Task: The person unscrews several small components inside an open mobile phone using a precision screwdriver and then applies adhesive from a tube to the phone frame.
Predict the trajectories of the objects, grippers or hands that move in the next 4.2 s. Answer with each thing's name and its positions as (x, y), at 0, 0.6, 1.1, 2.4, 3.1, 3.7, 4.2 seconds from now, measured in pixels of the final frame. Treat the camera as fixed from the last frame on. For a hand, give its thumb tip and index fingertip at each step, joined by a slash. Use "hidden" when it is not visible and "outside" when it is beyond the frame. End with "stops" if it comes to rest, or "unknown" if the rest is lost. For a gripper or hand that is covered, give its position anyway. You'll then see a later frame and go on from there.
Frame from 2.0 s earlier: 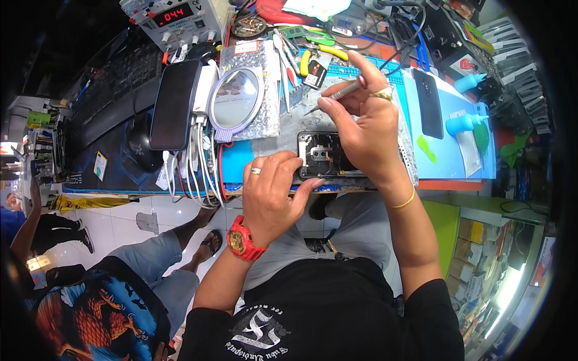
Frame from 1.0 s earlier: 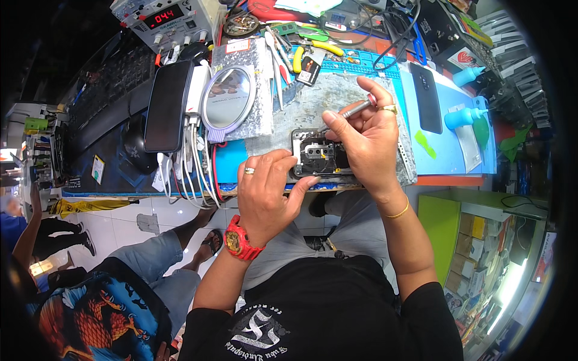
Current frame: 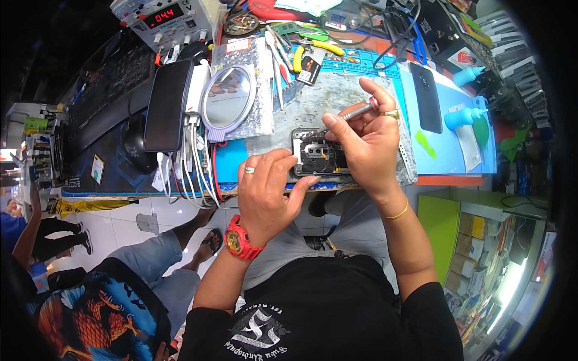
silver precision screwdriver: (350, 116) (295, 138) (313, 122) (317, 94) (354, 131) (345, 137) (345, 137)
right hand: (326, 118)/(356, 82) (304, 150)/(288, 102) (309, 131)/(296, 83) (306, 101)/(321, 55) (339, 127)/(368, 91) (327, 134)/(355, 99) (328, 135)/(356, 100)

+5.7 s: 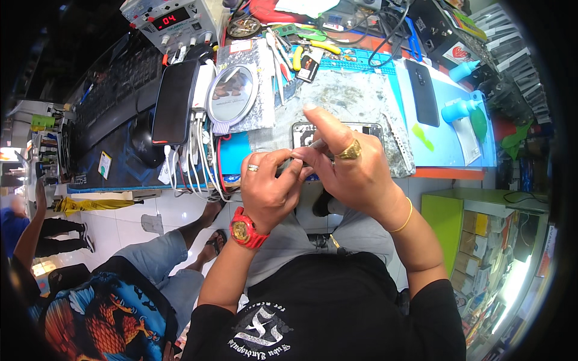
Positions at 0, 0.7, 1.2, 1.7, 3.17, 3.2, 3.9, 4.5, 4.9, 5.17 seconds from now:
silver precision screwdriver: (312, 144) (311, 146) (309, 147) (311, 148) (370, 132) (371, 133) (368, 131) (369, 133) (352, 144) (350, 141)
left hand: (303, 173)/(298, 165) (302, 170)/(299, 164) (303, 170)/(300, 164) (302, 170)/(300, 164) (309, 178)/(317, 163) (312, 180)/(322, 163) (323, 183)/(326, 162) (319, 183)/(320, 163) (310, 179)/(309, 163) (308, 177)/(304, 161)
right hand: (306, 152)/(306, 108) (315, 154)/(298, 112) (312, 152)/(296, 110) (312, 153)/(297, 113) (363, 130)/(385, 96) (363, 130)/(385, 96) (359, 131)/(380, 98) (359, 135)/(381, 98) (337, 147)/(350, 111) (342, 147)/(341, 106)

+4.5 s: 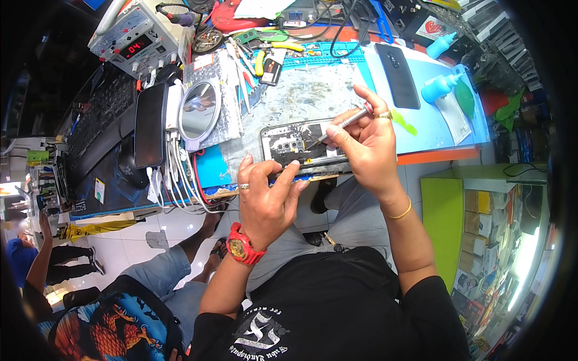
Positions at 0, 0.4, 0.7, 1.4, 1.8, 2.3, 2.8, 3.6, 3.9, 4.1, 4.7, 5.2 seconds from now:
silver precision screwdriver: (340, 126) (317, 142) (314, 139) (315, 135) (313, 139) (314, 138) (317, 138) (287, 95) (297, 98) (310, 101) (307, 103) (304, 105)
left hand: (299, 183)/(295, 164) (289, 181)/(284, 165) (286, 179)/(279, 164) (289, 176)/(278, 165) (293, 174)/(279, 164) (293, 173)/(280, 163) (294, 175)/(281, 167) (295, 175)/(282, 168) (294, 175)/(278, 167) (290, 175)/(273, 167) (290, 176)/(273, 167) (289, 172)/(267, 160)
right hand: (328, 131)/(349, 88) (306, 147)/(306, 109) (310, 146)/(295, 107) (309, 144)/(298, 103) (310, 147)/(294, 110) (308, 148)/(296, 111) (308, 147)/(302, 106) (279, 105)/(284, 55) (287, 106)/(299, 54) (296, 108)/(317, 58) (293, 108)/(315, 67) (289, 111)/(312, 68)

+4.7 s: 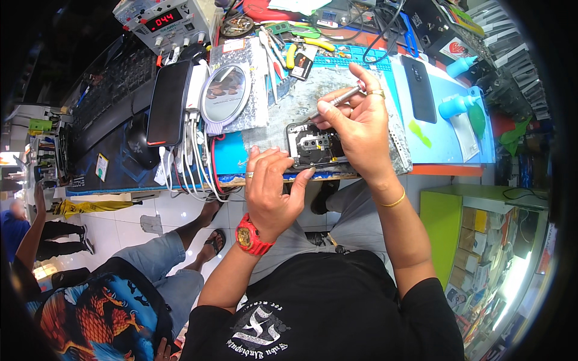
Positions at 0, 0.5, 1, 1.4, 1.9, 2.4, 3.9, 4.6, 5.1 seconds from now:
silver precision screwdriver: (336, 102) (332, 103) (329, 117) (350, 113) (346, 128) (346, 138) (324, 149) (332, 97) (328, 98)
left hand: (308, 172)/(293, 161) (308, 168)/(289, 153) (291, 150)/(284, 144) (290, 147)/(283, 146) (300, 151)/(291, 150) (314, 164)/(287, 144) (308, 169)/(294, 149) stops
right hand: (323, 105)/(346, 69) (318, 107)/(344, 69) (319, 118)/(343, 76) (337, 116)/(364, 73) (331, 137)/(363, 80) (325, 148)/(355, 93) (317, 157)/(306, 108) (323, 102)/(339, 56) (320, 105)/(337, 56)

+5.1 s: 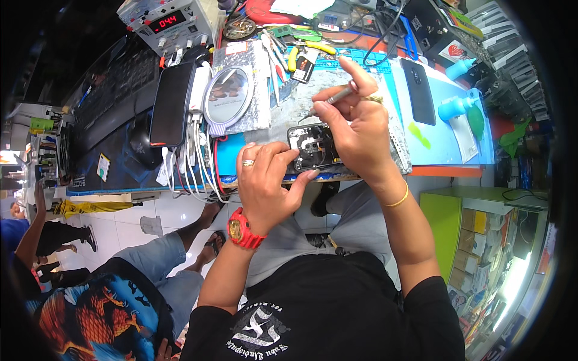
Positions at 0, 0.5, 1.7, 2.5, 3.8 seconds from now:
silver precision screwdriver: (329, 101) (358, 118) (333, 116) (311, 112) (359, 98)
right hand: (320, 108)/(338, 60) (357, 122)/(384, 77) (327, 123)/(349, 76) (305, 122)/(298, 72) (347, 103)/(373, 59)

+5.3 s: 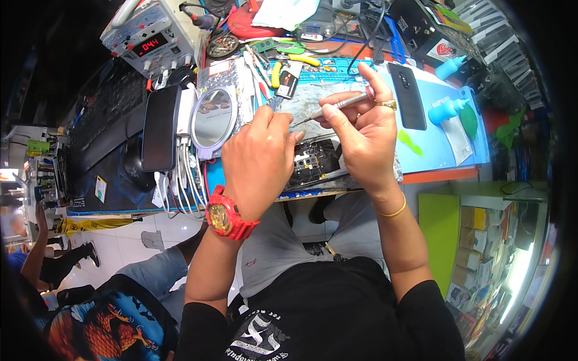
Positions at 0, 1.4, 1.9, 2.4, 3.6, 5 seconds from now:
silver precision screwdriver: (334, 107) (351, 114) (351, 112) (353, 114) (338, 144) (329, 137)
left hand: (295, 135)/(289, 124) (305, 131)/(297, 128) (306, 133)/(298, 130) (307, 134)/(300, 131) (302, 193)/(277, 155) (303, 191)/(278, 158)
right hand: (326, 110)/(353, 67) (342, 116)/(374, 68) (341, 114)/(373, 68) (336, 120)/(372, 72) (326, 152)/(339, 105) (317, 150)/(314, 102)

